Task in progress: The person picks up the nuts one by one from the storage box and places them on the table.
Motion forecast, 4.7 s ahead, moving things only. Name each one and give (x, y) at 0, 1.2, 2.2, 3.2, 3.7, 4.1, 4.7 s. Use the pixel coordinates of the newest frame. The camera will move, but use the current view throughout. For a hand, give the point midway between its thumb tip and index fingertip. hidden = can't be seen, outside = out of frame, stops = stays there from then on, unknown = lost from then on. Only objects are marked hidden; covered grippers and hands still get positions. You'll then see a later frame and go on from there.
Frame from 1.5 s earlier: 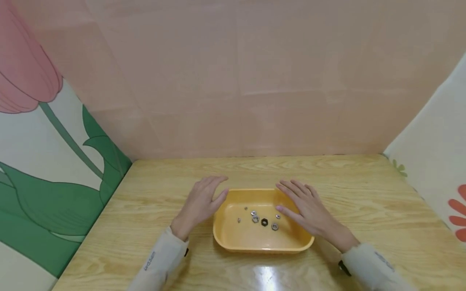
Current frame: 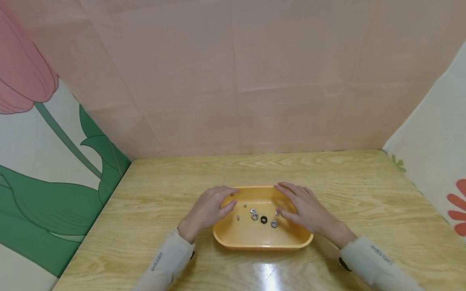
left hand: (247, 197) (251, 207) (250, 215) (247, 219) (246, 220) (246, 219) (249, 217)

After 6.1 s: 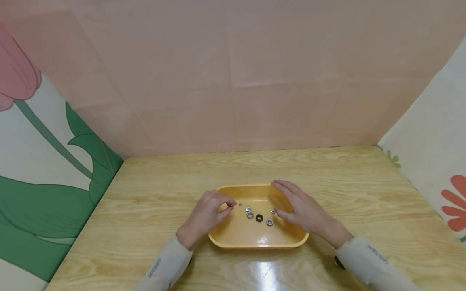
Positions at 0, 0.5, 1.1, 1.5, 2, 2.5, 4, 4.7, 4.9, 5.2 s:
small silver nut: (234, 205) (223, 198) (210, 195) (201, 195) (192, 198) (186, 200) hidden hidden hidden hidden
left hand: (243, 208) (231, 200) (218, 196) (209, 196) (201, 200) (194, 201) (182, 199) stops

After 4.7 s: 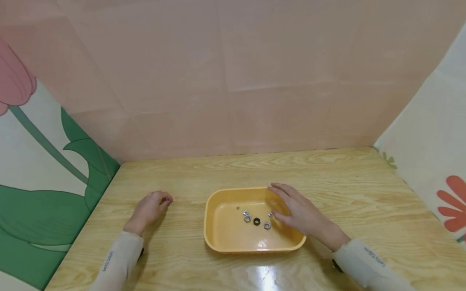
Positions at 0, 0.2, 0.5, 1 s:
left hand: (179, 202) (179, 202) (179, 199) (188, 193)

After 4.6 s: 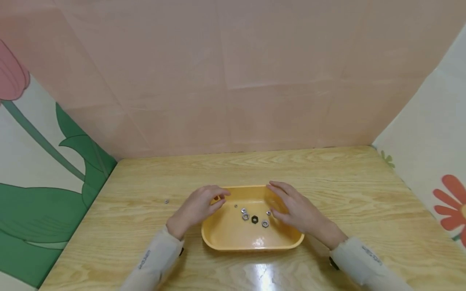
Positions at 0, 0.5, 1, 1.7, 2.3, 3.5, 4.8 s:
left hand: (236, 199) (240, 201) (242, 203) (243, 204) (244, 205) (245, 206) (241, 210)

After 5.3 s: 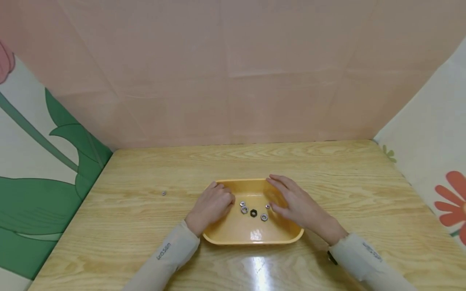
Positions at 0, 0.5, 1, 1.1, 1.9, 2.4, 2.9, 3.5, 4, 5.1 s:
left hand: (240, 205) (238, 205) (239, 205) (238, 204) (238, 204) (237, 204) (236, 204) (237, 204) (243, 200) (233, 189)

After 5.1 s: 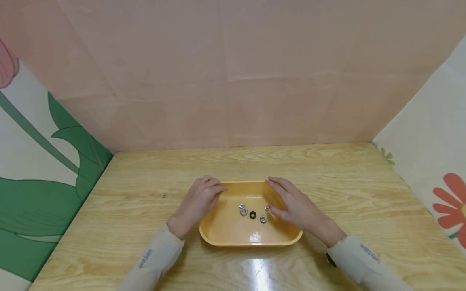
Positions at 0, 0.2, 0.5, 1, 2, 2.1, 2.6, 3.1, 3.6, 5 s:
left hand: (232, 191) (230, 191) (226, 191) (219, 190) (195, 191) (193, 191) (183, 196) (174, 201) (165, 204) (157, 216)

